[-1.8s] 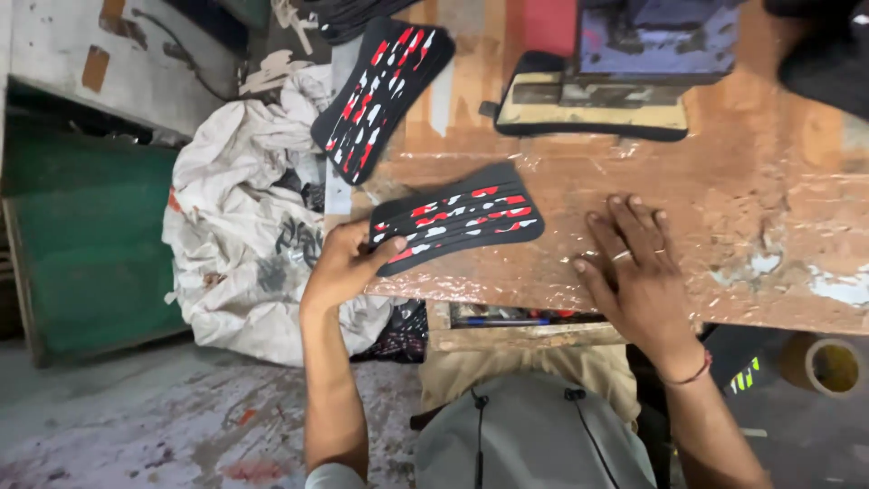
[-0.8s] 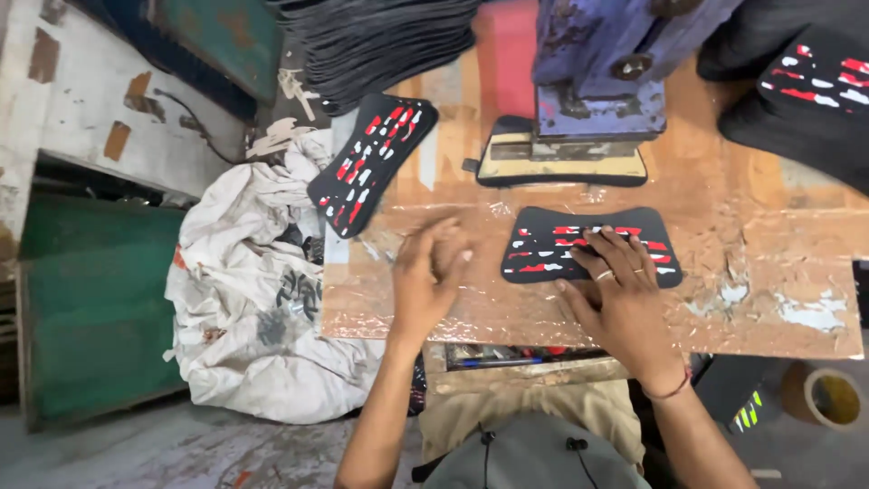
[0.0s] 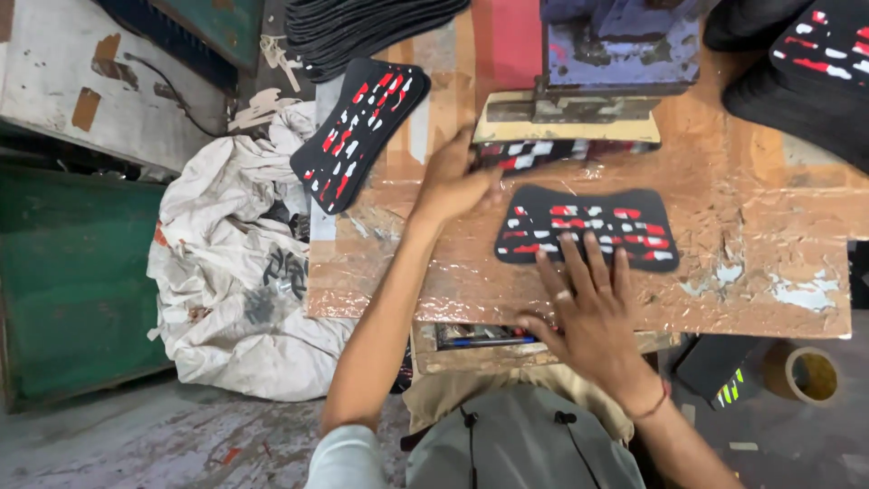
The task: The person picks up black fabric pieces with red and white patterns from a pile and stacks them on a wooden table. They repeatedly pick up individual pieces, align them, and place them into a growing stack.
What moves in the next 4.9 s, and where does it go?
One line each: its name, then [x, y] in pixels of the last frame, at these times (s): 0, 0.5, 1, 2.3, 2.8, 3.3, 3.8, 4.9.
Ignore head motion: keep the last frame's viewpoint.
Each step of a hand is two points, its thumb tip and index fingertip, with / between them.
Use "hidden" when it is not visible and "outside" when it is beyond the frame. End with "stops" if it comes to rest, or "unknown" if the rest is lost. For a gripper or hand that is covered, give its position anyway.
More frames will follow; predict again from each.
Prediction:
black fabric piece with red and white pattern: [559, 151] [439, 241] [444, 246] [364, 132] [364, 132] [364, 132] [364, 132] hidden
black fabric piece with red and white pattern: [585, 231] [561, 139] [566, 150] [566, 150] [574, 150] [429, 247] [448, 250] [369, 122]
black fabric piece with red and white pattern: [831, 46] [831, 46] hidden [609, 215] [602, 226] [640, 166] [567, 148] [567, 148]
black fabric piece with red and white pattern: hidden hidden hidden outside outside outside outside [720, 186]
left hand: [491, 171]/[487, 136] [392, 256]/[393, 253] [397, 261]/[400, 255] [455, 216]/[434, 174] [497, 150]/[479, 107] [382, 274]/[383, 258] [398, 265]/[396, 264] [325, 176]/[272, 142]
right hand: [527, 315]/[544, 257] [497, 204]/[516, 141] [550, 275]/[560, 226] [569, 254]/[591, 217] [566, 263]/[586, 226] [554, 232]/[589, 168] [508, 233]/[519, 176] [697, 227]/[729, 191]

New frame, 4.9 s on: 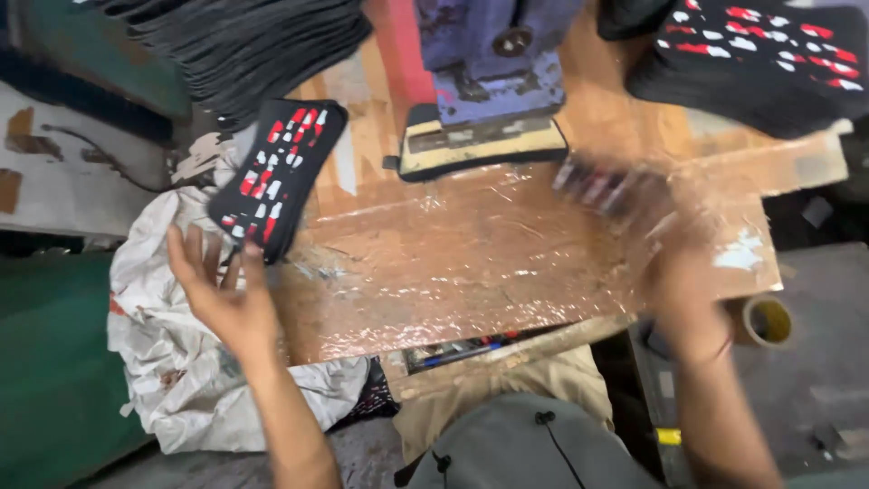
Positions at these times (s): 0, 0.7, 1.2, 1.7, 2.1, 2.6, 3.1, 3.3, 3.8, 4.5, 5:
black fabric piece with red and white pattern: [485, 166] [485, 166] [437, 219] [392, 289] [394, 284] [382, 273] [287, 191] [290, 199] stops
black fabric piece with red and white pattern: [618, 193] [532, 237] [547, 251] [488, 180] [492, 178] [492, 178] [492, 178] [492, 178] [492, 178] [497, 169] [484, 195]
black fabric piece with red and white pattern: [763, 43] [763, 43] [763, 43] [763, 43] [763, 43] [763, 43] [574, 238] [502, 255] [507, 247] [531, 249] [560, 251]
left hand: [255, 251]/[193, 229] [396, 221]/[359, 187] [390, 269]/[381, 230] [347, 316]/[351, 313] [349, 316]/[352, 311] [333, 305]/[331, 299] [264, 261]/[213, 242] [356, 273]/[333, 245] [396, 252]/[363, 218] [415, 218]/[415, 198] [422, 224]/[414, 192]
right hand: [616, 230]/[634, 192] [503, 282]/[510, 244] [501, 341]/[506, 278] [427, 253]/[432, 189] [493, 296]/[492, 245] [561, 269]/[562, 222] [585, 263]/[589, 229] [512, 287]/[522, 248] [509, 281]/[516, 245] [499, 336]/[503, 278] [515, 329]/[525, 272]

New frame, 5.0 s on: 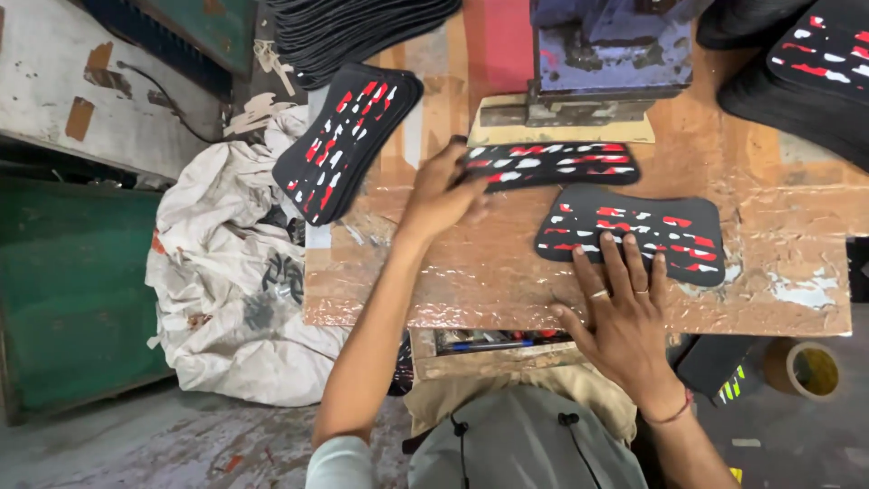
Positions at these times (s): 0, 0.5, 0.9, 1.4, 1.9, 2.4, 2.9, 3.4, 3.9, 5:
black fabric piece with red and white pattern: [549, 164] [441, 245] [439, 245] [415, 218] [339, 126] [359, 113] [343, 135] [343, 135] [343, 135] hidden
black fabric piece with red and white pattern: [629, 236] [553, 149] [553, 148] [553, 148] [553, 148] [553, 148] [557, 149] [428, 240] [438, 237] [345, 136]
black fabric piece with red and white pattern: [826, 52] [826, 52] [826, 52] [826, 52] [839, 125] [606, 216] [592, 225] [648, 193] [547, 150] [552, 161]
left hand: [476, 184]/[473, 149] [383, 268]/[386, 264] [384, 269]/[387, 263] [353, 247]/[341, 258] [340, 183]/[256, 120] [358, 180]/[298, 118] [479, 155]/[458, 112] [381, 278]/[384, 249] [384, 258]/[376, 263] [314, 181]/[307, 170]
right hand: [557, 309]/[579, 253] [490, 216]/[506, 149] [511, 251]/[520, 198] [555, 275]/[569, 228] [774, 164]/[793, 130] [558, 258]/[574, 220] [553, 266]/[570, 227] [553, 266]/[590, 200] [481, 215]/[496, 156] unknown

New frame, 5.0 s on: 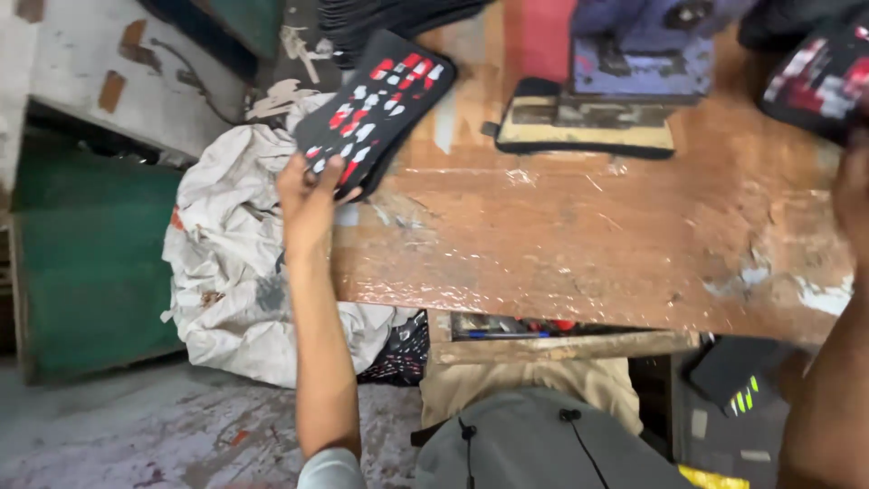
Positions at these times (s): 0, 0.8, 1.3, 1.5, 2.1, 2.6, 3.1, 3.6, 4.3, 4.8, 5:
black fabric piece with red and white pattern: [584, 148] [584, 148] [590, 134] [513, 183] [465, 237] [460, 240] [415, 131] [378, 107] stops
black fabric piece with red and white pattern: hidden [617, 205] [619, 206] [648, 215] [588, 137] [587, 139] [587, 139] [587, 139] [587, 139] [502, 175] [448, 237]
black fabric piece with red and white pattern: hidden outside outside outside hidden hidden outside [629, 215] [622, 205] [650, 220] [673, 137]
left hand: [338, 157]/[331, 146] [459, 191]/[431, 146] [514, 144]/[513, 109] [452, 216]/[454, 183] [416, 240]/[419, 228] [412, 244]/[416, 232] [364, 175]/[362, 163] [419, 195]/[406, 162] [504, 139]/[479, 101] [452, 210]/[449, 156] [398, 259]/[399, 242]

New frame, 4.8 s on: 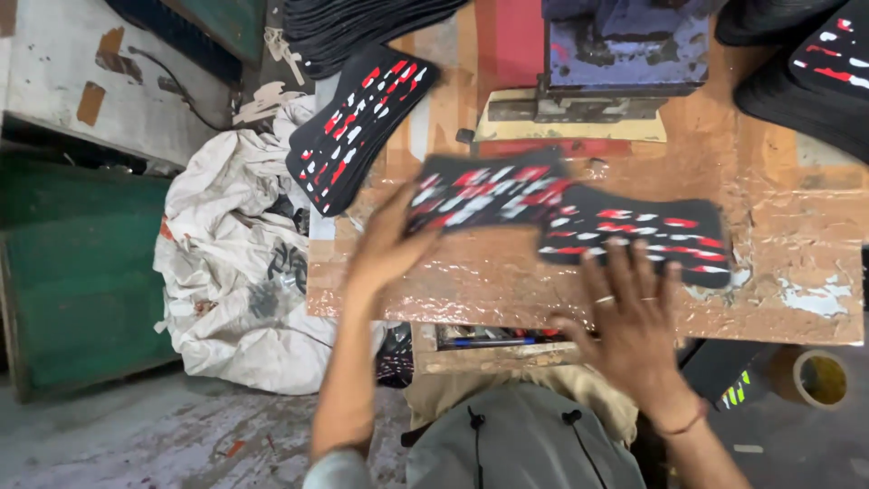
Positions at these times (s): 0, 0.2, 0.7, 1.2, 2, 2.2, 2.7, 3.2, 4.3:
black fabric piece with red and white pattern: [489, 192] [436, 253] [456, 237] [457, 238] [437, 229] [361, 128] stops
black fabric piece with red and white pattern: [634, 236] [655, 155] [561, 157] [561, 163] [561, 163] [561, 163] [561, 163] [561, 163] [441, 252]
black fabric piece with red and white pattern: [835, 54] [835, 54] hidden hidden hidden hidden [587, 234] [597, 230] [560, 154]
left hand: [439, 227]/[437, 173] [387, 275]/[388, 257] [407, 250]/[406, 245] [408, 253]/[406, 246] [385, 239]/[383, 222] [328, 165]/[316, 144] [435, 226]/[423, 194] [478, 173]/[447, 129] [393, 259]/[394, 256]
right hand: [554, 314]/[584, 250] [559, 223]/[599, 159] [485, 207]/[506, 155] [538, 270]/[543, 222] [705, 245]/[730, 236] [710, 252]/[722, 239] [571, 263]/[588, 237] [573, 266]/[587, 237] [481, 213]/[501, 155]

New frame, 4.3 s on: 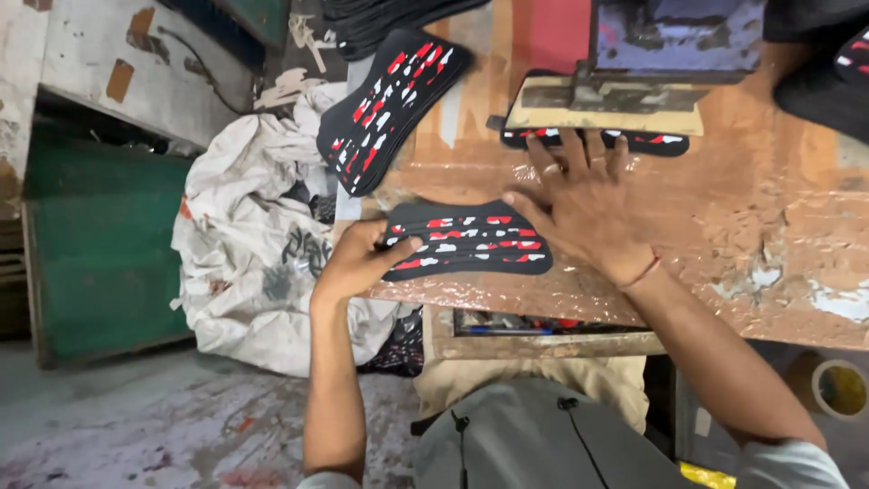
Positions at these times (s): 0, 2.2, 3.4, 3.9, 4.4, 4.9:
black fabric piece with red and white pattern: [466, 240] [387, 110] [387, 110] [387, 110] [387, 110] hidden
black fabric piece with red and white pattern: [595, 140] [612, 135] [472, 249] [473, 236] [466, 248] [404, 90]
black fabric piece with red and white pattern: [855, 54] [662, 212] [636, 128] [599, 143] stops
left hand: [417, 247]/[417, 244] [567, 336]/[518, 198] [425, 248]/[425, 248] [428, 246]/[432, 230] [422, 257]/[423, 242] [362, 131]/[344, 104]
right hand: [509, 201]/[531, 141] [621, 247]/[639, 206] [548, 192]/[574, 129] [556, 233]/[568, 178] [570, 272]/[582, 227] [859, 156]/outside

